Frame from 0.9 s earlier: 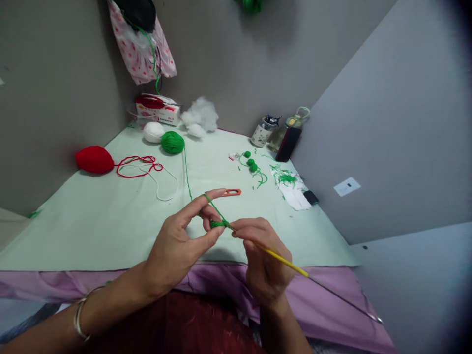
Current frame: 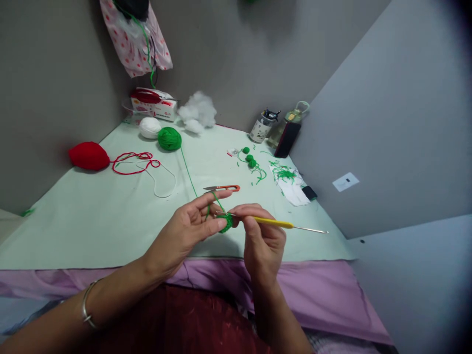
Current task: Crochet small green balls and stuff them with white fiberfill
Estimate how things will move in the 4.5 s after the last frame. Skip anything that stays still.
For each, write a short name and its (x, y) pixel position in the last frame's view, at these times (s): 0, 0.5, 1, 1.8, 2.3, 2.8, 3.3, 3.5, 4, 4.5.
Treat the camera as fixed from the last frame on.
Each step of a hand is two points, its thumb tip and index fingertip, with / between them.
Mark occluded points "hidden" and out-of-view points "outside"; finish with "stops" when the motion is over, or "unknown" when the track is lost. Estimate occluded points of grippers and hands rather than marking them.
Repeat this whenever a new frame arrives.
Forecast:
yellow-handled crochet hook: (274, 223) (277, 215) (279, 216) (272, 221) (273, 212) (280, 243) (277, 223) (275, 223) (288, 231) (297, 243)
left hand: (231, 219)/(235, 191) (231, 225)/(237, 196) (233, 225)/(236, 193) (239, 225)/(238, 189) (232, 217)/(234, 189) (231, 218)/(233, 191) (233, 218)/(237, 194) (233, 216)/(237, 191) (235, 215)/(235, 193) (233, 216)/(235, 201)
right hand: (244, 215)/(234, 215) (255, 213)/(245, 217) (260, 214)/(249, 219) (248, 215)/(240, 219) (256, 208)/(247, 211) (245, 228)/(234, 220) (250, 214)/(240, 214) (248, 214)/(238, 213) (259, 221)/(249, 217) (268, 222)/(257, 218)

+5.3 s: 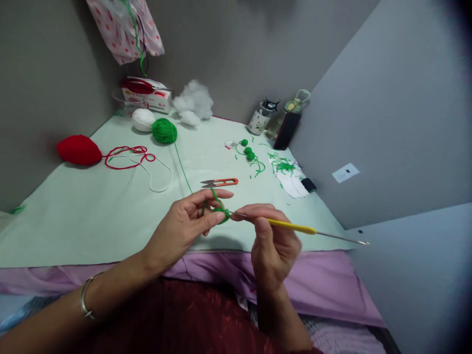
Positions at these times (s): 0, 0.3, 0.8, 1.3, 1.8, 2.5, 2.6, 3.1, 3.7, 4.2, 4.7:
yellow-handled crochet hook: (291, 226) (289, 221) (293, 223) (285, 218) (267, 203) (263, 205) (264, 206) (287, 224) (281, 226) (286, 230) (283, 231)
small green crochet piece: (223, 215) (222, 215) (222, 215) (221, 217) (225, 231) (228, 218) (226, 215) (223, 214) stops
left hand: (231, 212)/(234, 196) (230, 211)/(235, 198) (228, 212)/(235, 199) (225, 215)/(232, 205) (231, 226)/(233, 209) (233, 217)/(231, 187) (231, 215)/(230, 186) (227, 211)/(229, 197) (223, 212)/(225, 200) stops
right hand: (258, 217)/(245, 215) (258, 213)/(245, 214) (264, 214)/(250, 215) (254, 213)/(240, 216) (251, 208)/(243, 218) (250, 204)/(241, 211) (250, 204)/(241, 207) (261, 209)/(251, 207) (251, 216)/(239, 216) (257, 219)/(242, 218) (252, 222)/(241, 219)

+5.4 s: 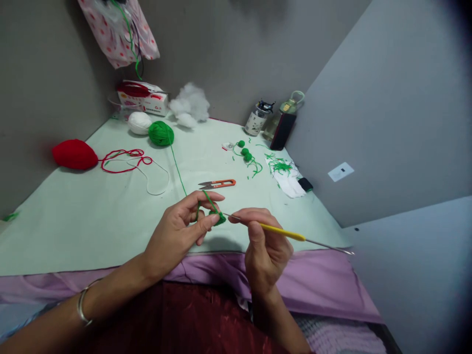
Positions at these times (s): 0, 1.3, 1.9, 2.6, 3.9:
yellow-handled crochet hook: (282, 232) (248, 242) (255, 235) (276, 236) (266, 233)
left hand: (221, 214)/(223, 199) (224, 214)/(220, 185) (220, 207)/(212, 174) (224, 212)/(220, 207) (227, 217)/(222, 192)
right hand: (252, 221)/(239, 219) (225, 222)/(226, 218) (229, 217)/(236, 220) (263, 215)/(236, 217) (241, 216)/(236, 215)

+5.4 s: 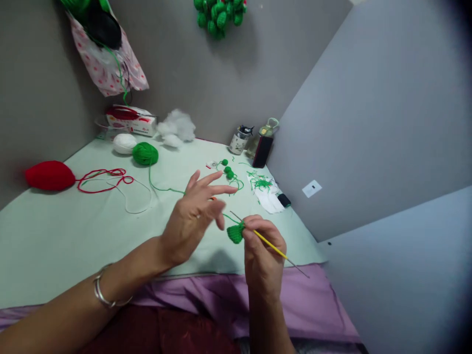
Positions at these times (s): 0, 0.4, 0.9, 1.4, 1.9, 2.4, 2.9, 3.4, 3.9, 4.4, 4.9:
yellow-handled crochet hook: (269, 244) (267, 244) (265, 239) (262, 233) (267, 235) (264, 243) (259, 264) (266, 232) (272, 240) (271, 248) (272, 254)
small green crochet piece: (236, 233) (239, 232) (232, 237) (227, 236) (219, 233) (222, 235) (224, 237) (221, 235) (220, 235) (216, 234) (217, 230)
left hand: (225, 191)/(230, 222) (244, 232)/(242, 200) (238, 238)/(232, 201) (231, 231)/(227, 200) (227, 224)/(227, 203) (228, 233)/(227, 204) (228, 232)/(228, 211) (223, 232)/(225, 210) (223, 233)/(225, 211) (220, 233)/(223, 211) (225, 228)/(227, 211)
right hand: (242, 229)/(244, 230) (244, 230)/(244, 228) (242, 230)/(238, 228) (241, 227)/(233, 225) (244, 229)/(236, 228) (238, 230)/(232, 227) (234, 239)/(228, 231) (250, 227)/(241, 230) (251, 233)/(241, 232) (246, 239)/(235, 236) (241, 239)/(232, 234)

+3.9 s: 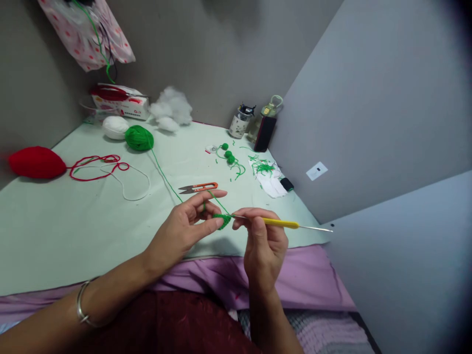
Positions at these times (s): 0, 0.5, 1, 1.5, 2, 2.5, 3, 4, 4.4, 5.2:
yellow-handled crochet hook: (279, 223) (279, 231) (280, 237) (252, 254) (269, 219) (276, 226) (280, 237) (273, 224) (276, 218) (270, 227)
right hand: (256, 216)/(245, 216) (251, 223)/(240, 220) (246, 223)/(236, 218) (235, 226)/(225, 220) (247, 214)/(240, 213) (250, 219)/(240, 218) (245, 224)/(236, 219) (245, 216)/(237, 216) (255, 215)/(242, 216) (245, 217)/(234, 215)

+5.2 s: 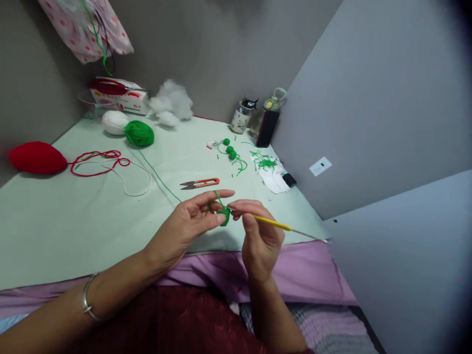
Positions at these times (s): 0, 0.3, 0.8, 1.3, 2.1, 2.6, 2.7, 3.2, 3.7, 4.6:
yellow-handled crochet hook: (272, 222) (255, 248) (272, 210) (245, 258) (283, 223) (271, 207) (272, 206) (278, 209) (279, 212) (265, 259)
small green crochet piece: (224, 216) (221, 222) (222, 217) (221, 214) (215, 209) (223, 217) (222, 217) (220, 216) (222, 218) (219, 213)
right hand: (246, 212)/(235, 211) (236, 221)/(228, 212) (251, 207)/(242, 208) (232, 226)/(222, 218) (246, 214)/(238, 208) (253, 205)/(241, 208) (254, 205)/(240, 209) (257, 206)/(244, 208) (255, 209)/(242, 211) (231, 229)/(219, 222)

